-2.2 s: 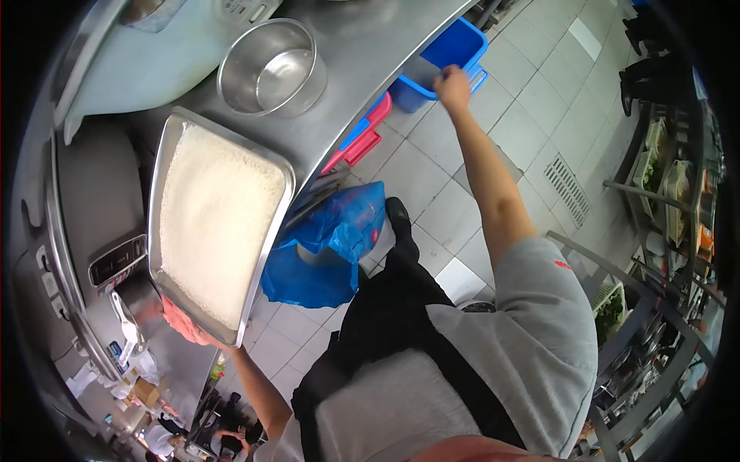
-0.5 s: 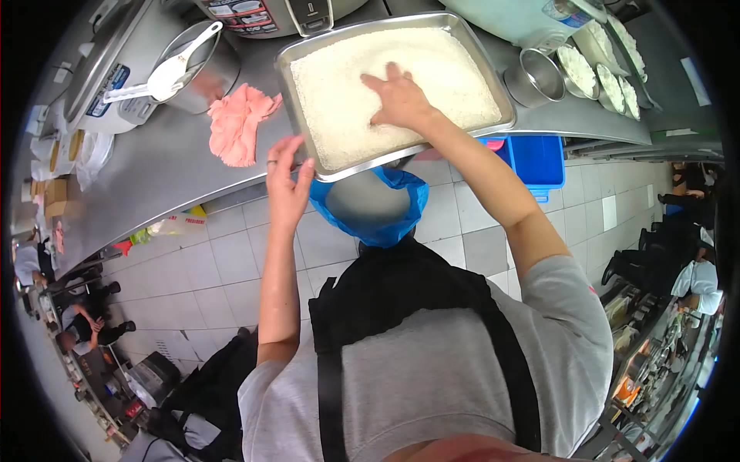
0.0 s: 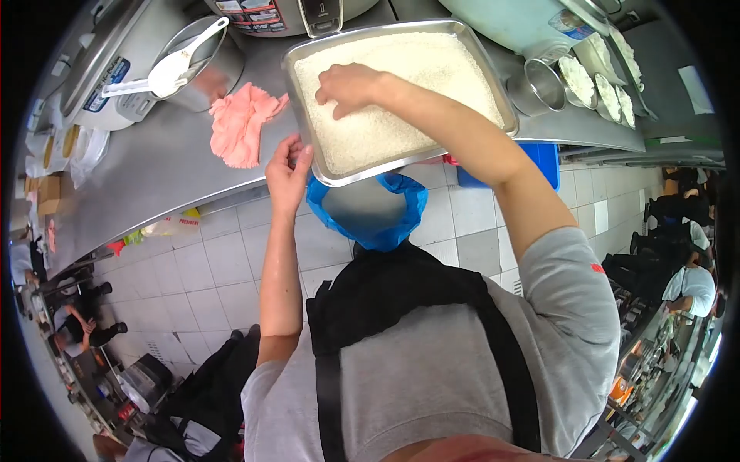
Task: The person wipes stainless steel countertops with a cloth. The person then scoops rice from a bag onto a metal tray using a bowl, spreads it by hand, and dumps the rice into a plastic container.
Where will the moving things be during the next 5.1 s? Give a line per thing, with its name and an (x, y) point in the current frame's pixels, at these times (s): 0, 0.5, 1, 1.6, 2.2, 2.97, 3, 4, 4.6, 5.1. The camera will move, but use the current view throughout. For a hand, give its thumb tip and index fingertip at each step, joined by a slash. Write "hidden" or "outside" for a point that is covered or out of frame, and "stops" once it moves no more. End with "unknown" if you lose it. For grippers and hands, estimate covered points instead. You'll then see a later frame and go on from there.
rectangular metal tray: (398, 99) (398, 99) (398, 99) (398, 101) (423, 176) (561, 230) (562, 227) (548, 237) (479, 188) (399, 116)
left hand: (310, 145)/(299, 133) (303, 144)/(298, 135) (304, 144)/(298, 134) (335, 177)/(322, 146) (346, 246)/(341, 208) (531, 193)/(532, 179) (532, 189)/(532, 177) (527, 184)/(517, 179) (384, 220)/(388, 184) (332, 178)/(332, 155)
right hand: (347, 105)/(337, 96) (422, 65)/(420, 49) (431, 99)/(412, 74) (460, 72)/(466, 70) (531, 166)/(518, 168) (613, 248)/(614, 246) (613, 244)/(614, 243) (594, 257)/(591, 260) (600, 198)/(599, 196) (480, 43)/(448, 72)

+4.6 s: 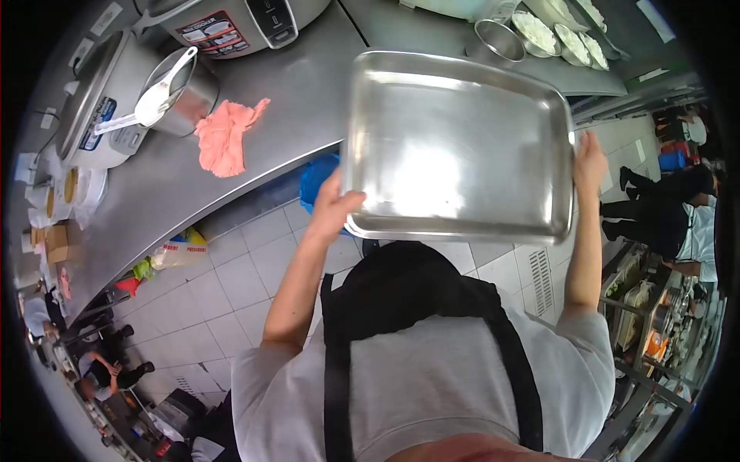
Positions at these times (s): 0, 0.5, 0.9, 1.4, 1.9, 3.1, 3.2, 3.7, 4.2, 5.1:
rectangular metal tray: (458, 150) (366, 100) (358, 79) (357, 91) stops
small steel bowl: (496, 44) (496, 44) (496, 44) (496, 44) (496, 44) (354, 198) (382, 199) (335, 207) (370, 204) (449, 62)
pink cloth: (227, 136) (227, 136) (227, 136) (227, 136) (227, 136) (231, 126) (239, 125) (223, 121) (216, 130) (200, 132)
left hand: (364, 192)/(363, 159) (311, 165)/(307, 145) (319, 106)/(292, 95) (364, 40)/(359, 33) (375, 84)/(365, 81) (270, 146)/(261, 108) (280, 150)/(268, 110) (263, 146)/(250, 112) (262, 135)/(242, 106) (276, 140)/(262, 101)
right hand: (582, 132)/(582, 131) (416, 11)/(398, 47) (445, 2)/(393, 27) (382, 20)/(357, 30) (395, 46)/(398, 40) (364, 196)/(376, 188) (376, 194)/(390, 187) (344, 205)/(350, 191) (385, 205)/(383, 188) (466, 64)/(477, 40)

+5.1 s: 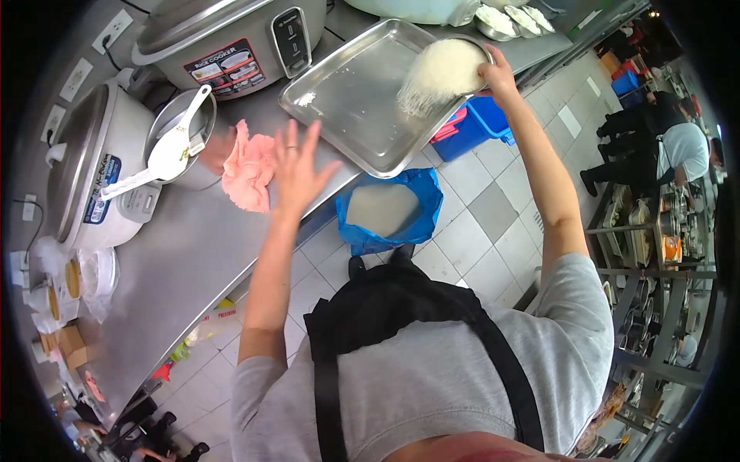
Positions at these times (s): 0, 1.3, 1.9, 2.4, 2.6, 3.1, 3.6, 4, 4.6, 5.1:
small steel bowl: (458, 66) (403, 205) (359, 225) (429, 194) (479, 155) (450, 48) (472, 33) (471, 43) stops
pink cloth: (249, 169) (265, 154) (251, 156) (248, 170) (248, 170) (248, 170) (263, 145) stops
left hand: (335, 161)/(316, 124) (347, 162)/(329, 129) (344, 155)/(321, 128) (340, 158)/(327, 126) (342, 155)/(330, 123) (330, 150)/(305, 126) (322, 130)/(285, 113) (362, 147)/(336, 141) (365, 147)/(349, 147) (361, 150)/(348, 149)
right hand: (480, 65)/(479, 44) (400, 194)/(405, 193) (371, 214)/(368, 203) (445, 185)/(431, 175) (496, 155)/(485, 149) (468, 54)/(464, 22) (488, 30)/(496, 19) (484, 41)/(489, 46) (374, 109)/(365, 80) (398, 62)/(392, 50)

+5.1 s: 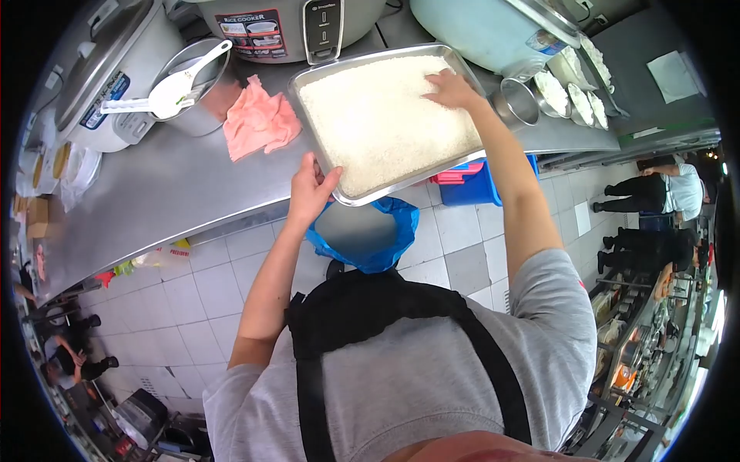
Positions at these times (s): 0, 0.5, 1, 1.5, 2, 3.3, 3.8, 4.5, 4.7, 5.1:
rectangular metal tray: (391, 122) (391, 122) (393, 126) (399, 179) (501, 268) (536, 218) (522, 261) (410, 172) (409, 147) (397, 128)
small steel bowl: (516, 104) (516, 104) (516, 104) (516, 104) (516, 104) (516, 104) (516, 104) (516, 104) (516, 104) (518, 126)
left hand: (337, 165)/(326, 159) (340, 166)/(328, 157) (352, 192)/(348, 165) (325, 244)/(329, 214) (436, 270)/(448, 247) (511, 169)/(509, 177) (484, 240)/(478, 238) (330, 216)/(333, 205) (331, 191)/(327, 182) (344, 166)/(335, 161)
right hand: (427, 91)/(428, 77) (418, 145)/(410, 101) (426, 95)/(439, 93) (504, 167)/(505, 171) (573, 263)/(571, 258) (578, 239)/(576, 239) (600, 266)/(597, 267) (478, 203)/(485, 190) (528, 128)/(544, 126) (530, 134)/(528, 131)

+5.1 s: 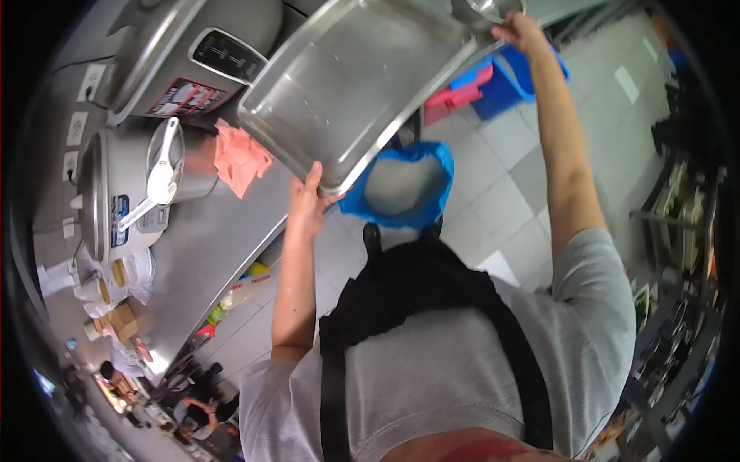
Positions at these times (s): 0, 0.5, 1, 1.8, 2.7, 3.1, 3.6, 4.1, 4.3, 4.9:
rectangular metal tray: (356, 87) (339, 90) stops
small steel bowl: (486, 12) (414, 193) (421, 183) (403, 192) (397, 37) outside (405, 191) (429, 184) (387, 191) (395, 196)
left hand: (315, 158)/(314, 154) (300, 208)/(277, 163) (289, 215)/(262, 179) (300, 208)/(270, 157) (292, 169)/(262, 137) (298, 168)/(269, 135) (302, 166)/(275, 131) (312, 173)/(274, 134) (317, 167)/(275, 132) (299, 166)/(281, 132)
right hand: (506, 13)/(502, 12) (435, 194)/(434, 190) (416, 179)/(424, 170) (420, 200)/(419, 180) (438, 33)/outside outside (430, 186)/(427, 165) (430, 171)/(437, 166) (396, 189)/(404, 184) (413, 204)/(412, 181)

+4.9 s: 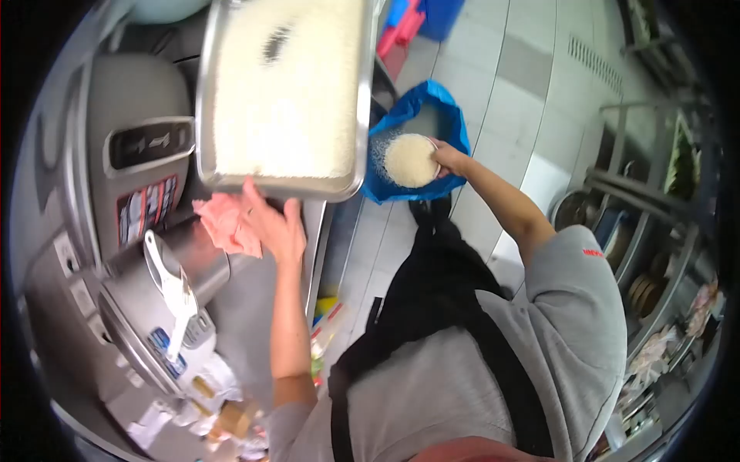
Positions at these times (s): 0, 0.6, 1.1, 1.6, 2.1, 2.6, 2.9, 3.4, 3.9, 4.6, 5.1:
rectangular metal tray: (286, 92) (286, 92) (286, 92) (287, 72) (282, 79) (283, 80) (282, 79) (282, 79) (282, 79) (285, 78) (307, 91)
small steel bowl: (412, 161) outside outside outside outside stops
left hand: (292, 196)/(249, 175) (286, 197)/(238, 187) (263, 201)/(224, 200) (311, 182)/(294, 190) (313, 182)/(299, 177) (310, 184)/(295, 180) (311, 182)/(297, 180) (309, 184)/(288, 178) (311, 183)/(290, 181) (320, 177)/(300, 170) (359, 201)/(318, 185)
right hand: (434, 158)/(418, 136) outside outside outside outside (275, 85)/(236, 80) (248, 30)/(241, 33) (339, 55)/(263, 48) (261, 55)/(247, 61) (314, 43)/(252, 45) (317, 14)/(312, 2)

